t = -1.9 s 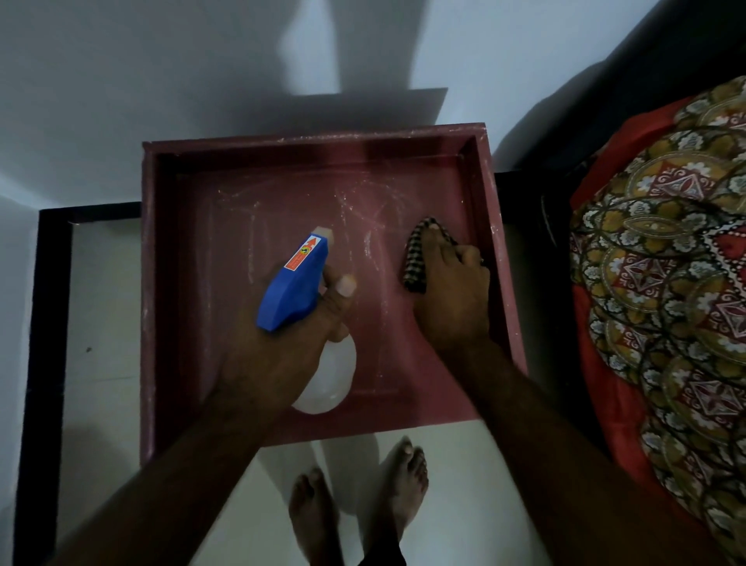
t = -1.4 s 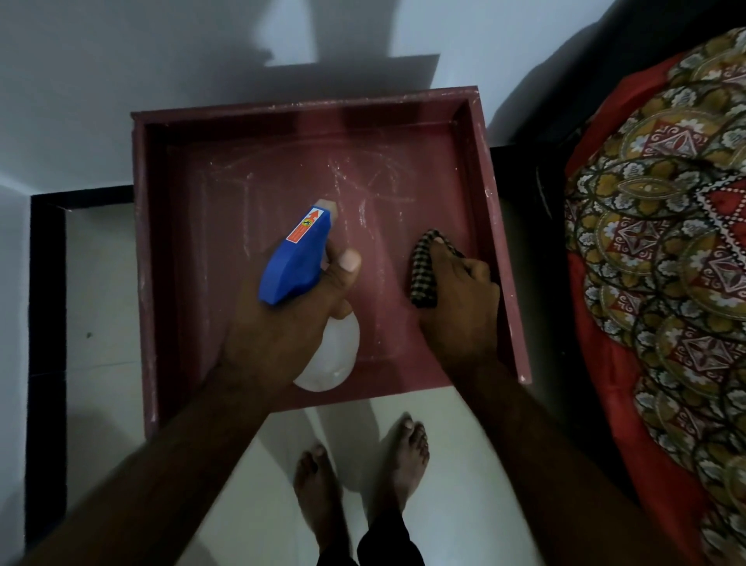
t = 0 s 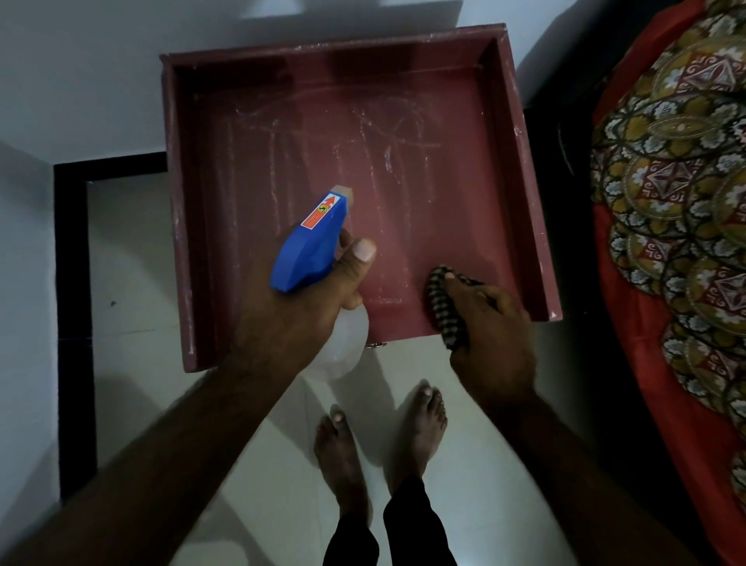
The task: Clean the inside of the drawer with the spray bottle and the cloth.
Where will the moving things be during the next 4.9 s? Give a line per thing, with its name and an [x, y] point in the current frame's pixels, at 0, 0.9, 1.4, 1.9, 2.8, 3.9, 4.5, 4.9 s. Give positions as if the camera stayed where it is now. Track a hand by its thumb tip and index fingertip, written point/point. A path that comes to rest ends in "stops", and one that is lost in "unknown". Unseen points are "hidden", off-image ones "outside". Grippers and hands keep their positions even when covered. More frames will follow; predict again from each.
white spray bottle with blue head: [311, 259] [312, 302] [293, 310] [294, 357] [291, 296] [297, 261] [296, 233] [298, 213]
dark checkered cloth: [449, 303] [458, 288] [439, 301] [460, 285] [423, 289] [413, 260] [451, 221] [442, 214]
left hand: [362, 240]/[349, 248] [353, 295]/[330, 305] [337, 306]/[321, 308] [334, 353]/[316, 354] [334, 290]/[314, 297] [345, 251]/[323, 259] [342, 218]/[319, 230] [341, 198]/[321, 218]
right hand: [463, 343]/[460, 276] [461, 331]/[465, 265] [459, 337]/[452, 271] [469, 330]/[475, 263] [431, 333]/[417, 269] [424, 296]/[413, 234] [454, 265]/[465, 196] [457, 244]/[452, 185]

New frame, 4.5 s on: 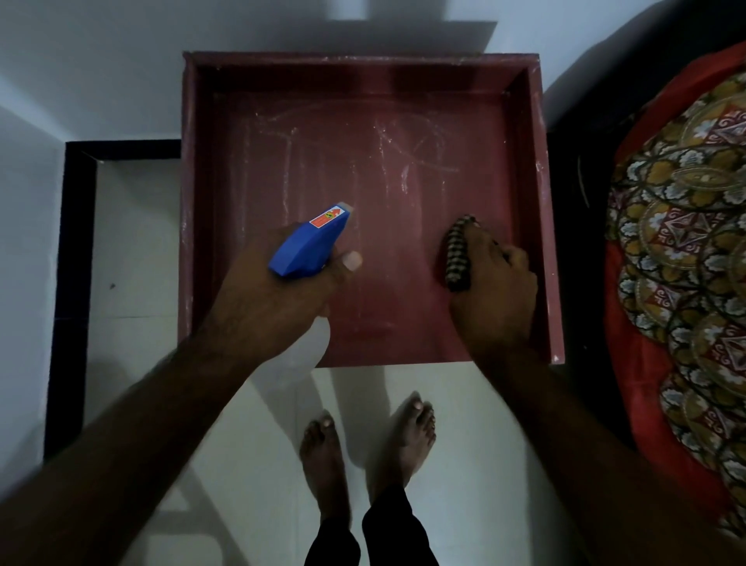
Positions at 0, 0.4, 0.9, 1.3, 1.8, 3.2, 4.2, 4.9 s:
white spray bottle with blue head: [304, 259] [308, 237] [310, 226] [305, 220] [307, 211] [312, 189] [311, 182] [324, 176]
dark checkered cloth: [462, 250] [453, 241] [449, 229] [440, 228] [457, 218] [440, 204] [422, 189] [439, 182]
left hand: [352, 251]/[328, 254] [353, 228]/[331, 243] [357, 217]/[336, 231] [351, 209]/[329, 224] [356, 200]/[334, 213] [361, 178]/[338, 196] [360, 168]/[338, 189] [373, 164]/[350, 182]
right hand: [460, 293]/[478, 226] [465, 273]/[467, 213] [456, 263]/[452, 203] [448, 246]/[439, 191] [458, 246]/[460, 188] [442, 241]/[440, 167] [425, 218]/[418, 150] [438, 220]/[444, 148]

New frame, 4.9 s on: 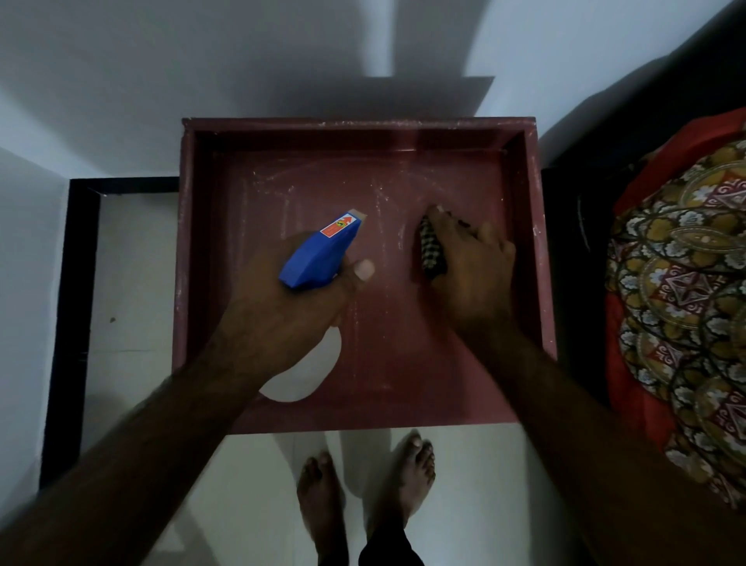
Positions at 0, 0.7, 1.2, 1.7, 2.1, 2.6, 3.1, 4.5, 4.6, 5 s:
white spray bottle with blue head: [316, 267] [326, 258] [337, 256] [326, 259] [311, 253] [294, 249] [286, 251] [273, 247] [275, 246] [267, 255]
dark checkered cloth: [436, 243] [451, 238] [467, 227] [472, 230] [469, 180] [444, 175] [429, 183] [399, 184] [395, 185] [415, 189]
left hand: [365, 258]/[343, 268] [377, 249]/[353, 263] [388, 244]/[366, 244] [378, 249]/[354, 258] [361, 243]/[343, 254] [346, 238]/[329, 249] [334, 242]/[320, 248] [319, 235]/[308, 242] [320, 234]/[310, 238] [312, 248]/[303, 253]
right hand: [435, 279]/[441, 210] [446, 273]/[460, 198] [441, 254]/[494, 192] [452, 277]/[479, 212] [443, 225]/[486, 158] [430, 222]/[461, 147] [421, 217]/[457, 140] [405, 219]/[404, 153] [401, 220]/[398, 155] [415, 214]/[422, 153]

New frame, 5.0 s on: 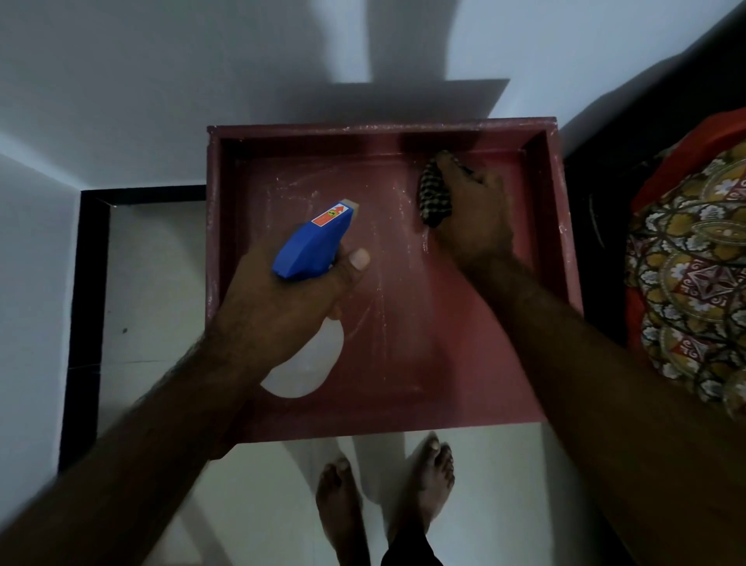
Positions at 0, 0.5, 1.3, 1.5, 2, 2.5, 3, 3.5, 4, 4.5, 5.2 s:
white spray bottle with blue head: [310, 258] [301, 272] [299, 317] [299, 329] [303, 370] [312, 422] [318, 470] [297, 511] [299, 507] [297, 512] [287, 500]
dark checkered cloth: [438, 190] [426, 205] [432, 262] [436, 283] [450, 324] [444, 384] [462, 391] [459, 411] [412, 436] [424, 409] [397, 409]
left hand: [358, 249]/[342, 255] [351, 264]/[336, 270] [349, 310]/[334, 312] [349, 321]/[333, 333] [356, 373]/[336, 363] [367, 428]/[342, 408] [373, 478]/[349, 450] [349, 514]/[327, 488] [347, 511]/[326, 487] [340, 512]/[318, 491] [333, 503]/[313, 479]
right hand: [439, 215]/[445, 154] [425, 233]/[435, 171] [440, 299]/[438, 233] [442, 319]/[436, 254] [453, 366]/[447, 302] [466, 417]/[441, 359] [479, 430]/[471, 366] [482, 442]/[458, 388] [447, 462]/[411, 412] [449, 439]/[427, 378] [433, 434]/[400, 376]

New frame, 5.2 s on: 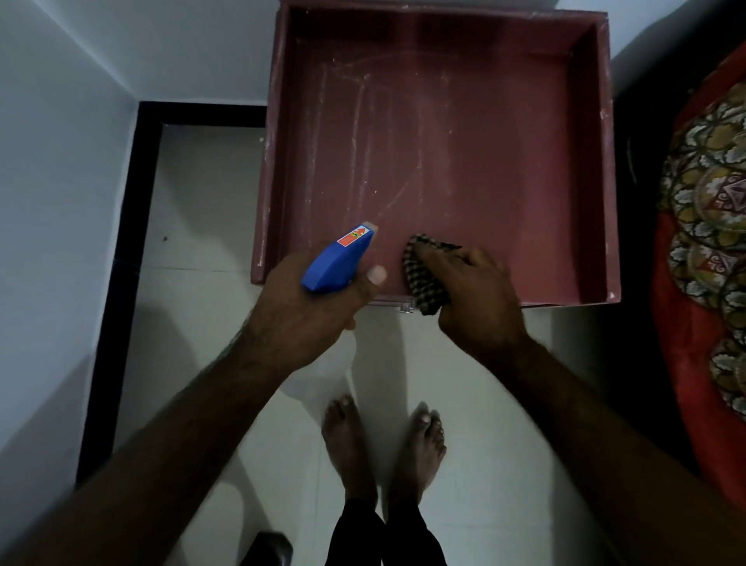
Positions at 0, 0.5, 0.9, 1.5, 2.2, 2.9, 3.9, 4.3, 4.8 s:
white spray bottle with blue head: [335, 273] [332, 246] [332, 223] [333, 201] [344, 181] [348, 149] [335, 128] [341, 163] [335, 155]
dark checkered cloth: [427, 273] [442, 249] [442, 235] [450, 227] [443, 219] [432, 207] [417, 194] [432, 198] [449, 197]
left hand: [379, 264]/[356, 274] [376, 235]/[355, 253] [376, 212]/[357, 230] [379, 193]/[353, 217] [392, 166]/[368, 190] [397, 128]/[371, 173] [380, 109]/[364, 139] [382, 146]/[355, 182] [375, 135]/[355, 176]
right hand: [458, 301]/[434, 239] [460, 288]/[450, 222] [454, 272]/[450, 209] [460, 264]/[458, 200] [456, 253]/[454, 191] [447, 238]/[433, 176] [431, 230]/[412, 169] [444, 234]/[430, 171] [466, 227]/[456, 165]

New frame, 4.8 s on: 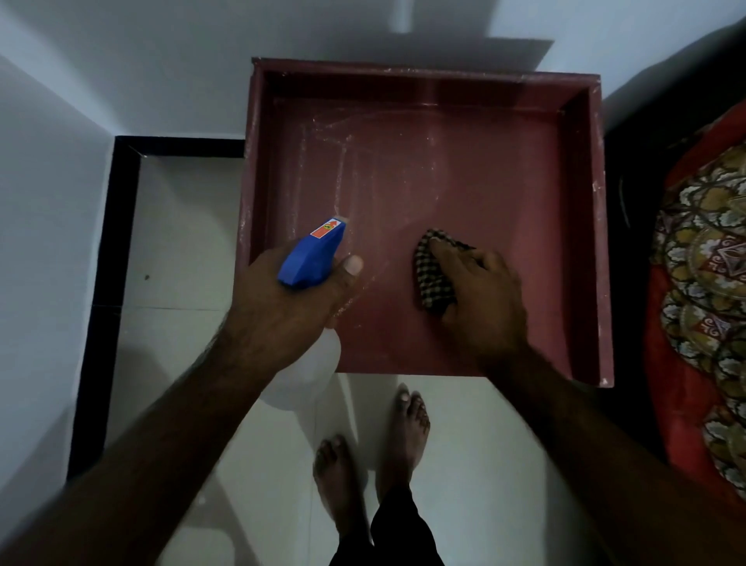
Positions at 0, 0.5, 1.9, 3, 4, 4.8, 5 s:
white spray bottle with blue head: [309, 267] [301, 252] [309, 213] [316, 192] [318, 161] [307, 153] [302, 155]
dark checkered cloth: [436, 270] [448, 244] [401, 223] [412, 187] [440, 151] [433, 134] [420, 131]
left hand: [351, 253]/[332, 279] [342, 234]/[327, 264] [355, 205]/[342, 219] [362, 179]/[347, 206] [364, 144]/[350, 175] [352, 136]/[339, 170] [346, 135]/[334, 171]
right hand: [454, 300]/[443, 238] [456, 279]/[456, 216] [415, 255]/[395, 196] [421, 227]/[411, 160] [446, 187]/[449, 119] [436, 170]/[448, 100] [420, 168]/[430, 100]

